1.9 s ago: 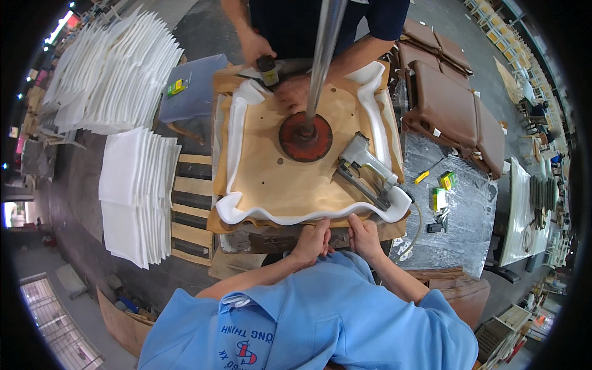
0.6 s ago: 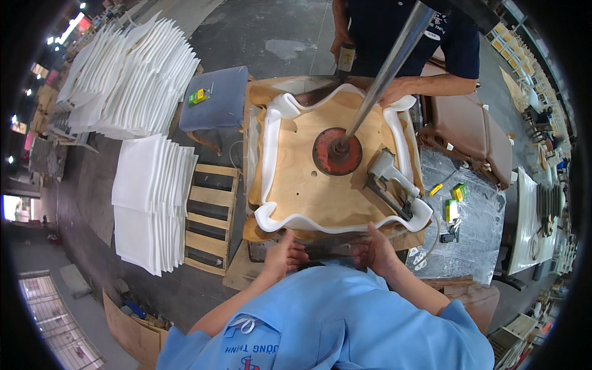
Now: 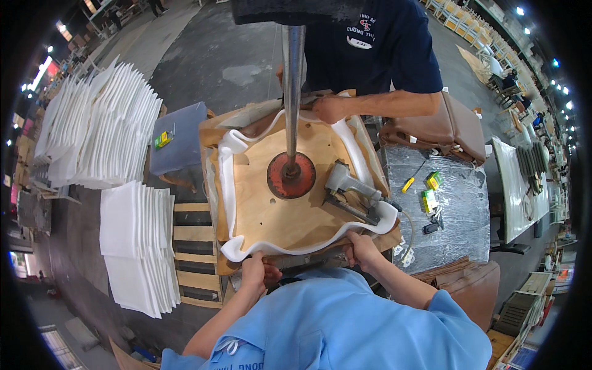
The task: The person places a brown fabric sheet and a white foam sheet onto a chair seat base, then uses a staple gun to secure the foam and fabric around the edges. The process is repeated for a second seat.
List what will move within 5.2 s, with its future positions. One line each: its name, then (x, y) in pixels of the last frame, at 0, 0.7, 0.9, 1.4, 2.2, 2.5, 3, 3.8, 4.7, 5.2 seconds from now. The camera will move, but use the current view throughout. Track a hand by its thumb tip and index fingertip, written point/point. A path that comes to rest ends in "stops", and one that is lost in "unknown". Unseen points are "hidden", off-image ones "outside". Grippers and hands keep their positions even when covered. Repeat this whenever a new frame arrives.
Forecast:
grey pneumatic staple gun: (348, 188) (345, 190) (366, 174) (388, 252) (371, 241) (366, 230) (363, 231) (361, 239) (352, 255) (308, 257)
left hand: (260, 247)/(272, 262) (345, 257)/(348, 240) (341, 243)/(336, 234) (345, 237)/(340, 230) (344, 229)/(340, 228) (345, 226)/(341, 226) (345, 225)/(342, 226) (290, 264)/(284, 256) (292, 251)/(285, 247) (293, 244)/(288, 243)
right hand: (348, 228)/(343, 247) (351, 193)/(355, 178) (366, 191)/(373, 171) (381, 253)/(383, 242) (361, 246)/(365, 242) (358, 237)/(362, 236) (355, 236)/(360, 234) (350, 249)/(359, 226) (337, 264)/(349, 242) (295, 262)/(310, 247)

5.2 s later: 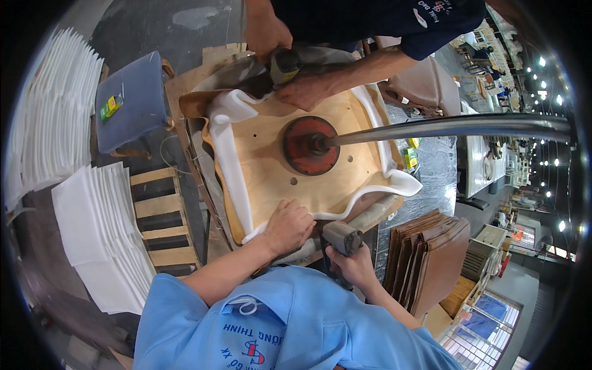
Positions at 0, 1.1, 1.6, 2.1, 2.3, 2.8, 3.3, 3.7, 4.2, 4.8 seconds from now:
grey pneumatic staple gun: (340, 242) (386, 234) (383, 211) (378, 204) (382, 204) (381, 212) (376, 208) (375, 211) (374, 208) (369, 211)
left hand: (313, 225)/(307, 224) (353, 208)/(347, 195) (355, 202)/(350, 196) (355, 204)/(348, 196) (353, 207)/(344, 198) (351, 208)/(347, 202) (351, 207)/(347, 203) (350, 205)/(347, 199) (346, 209)/(342, 205) (343, 211)/(338, 208)
right hand: (327, 250)/(334, 227) (374, 235)/(379, 218) (374, 218)/(373, 206) (369, 214)/(370, 201) (371, 212)/(373, 203) (370, 221)/(370, 212) (365, 216)/(367, 206) (366, 223)/(367, 212) (365, 220)/(366, 204) (361, 223)/(364, 207)

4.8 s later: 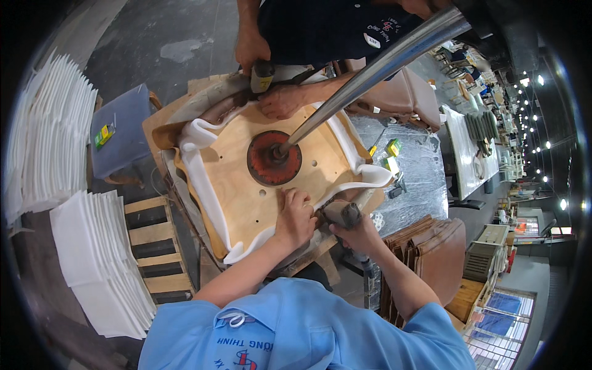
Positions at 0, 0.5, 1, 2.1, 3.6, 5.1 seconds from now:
grey pneumatic staple gun: (340, 216) (338, 217) (335, 224) (333, 226) (322, 232) (332, 299)
left hand: (315, 220)/(309, 216) (311, 222)/(305, 218) (311, 220)/(305, 218) (308, 222)/(304, 221) (254, 226)/(254, 220) (298, 251)/(295, 246)
right hand: (332, 229)/(335, 213) (328, 228)/(331, 215) (326, 237)/(328, 219) (320, 236)/(323, 218) (312, 246)/(315, 226) (320, 307)/(333, 283)

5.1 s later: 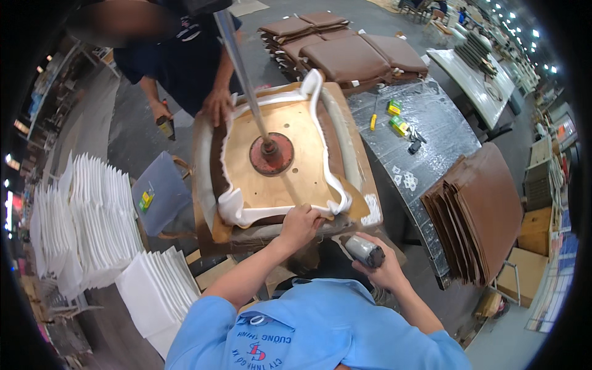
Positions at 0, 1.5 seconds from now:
grey pneumatic staple gun: (364, 252) (378, 181)
left hand: (323, 220)/(319, 217) (313, 214)/(302, 220)
right hand: (355, 264)/(359, 235) (366, 188)/(369, 170)

